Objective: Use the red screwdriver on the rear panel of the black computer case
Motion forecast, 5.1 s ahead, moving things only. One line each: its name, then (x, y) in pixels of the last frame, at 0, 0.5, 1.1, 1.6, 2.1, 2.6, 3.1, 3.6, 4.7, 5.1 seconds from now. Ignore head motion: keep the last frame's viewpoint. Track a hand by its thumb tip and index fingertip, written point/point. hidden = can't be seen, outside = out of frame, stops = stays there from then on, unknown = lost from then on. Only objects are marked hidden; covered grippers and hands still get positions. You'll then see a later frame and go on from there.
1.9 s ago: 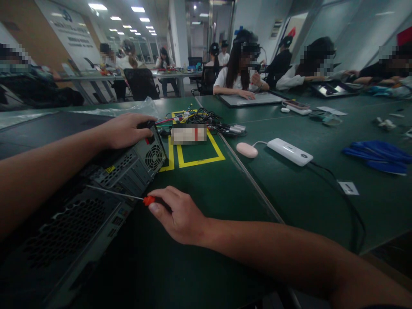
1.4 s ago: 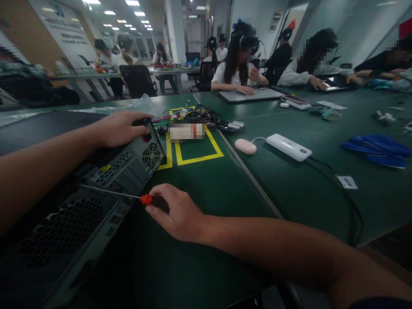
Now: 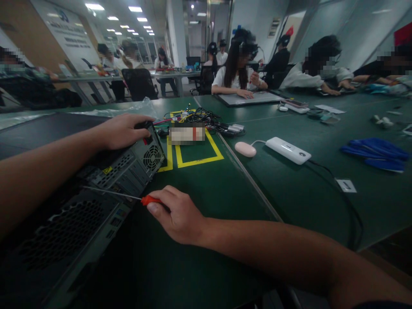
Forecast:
right hand: (146, 206)/(145, 202) (146, 211)/(148, 201) (146, 211)/(148, 201) (144, 210)/(147, 200) (143, 216)/(146, 195) (147, 211)/(149, 201) stops

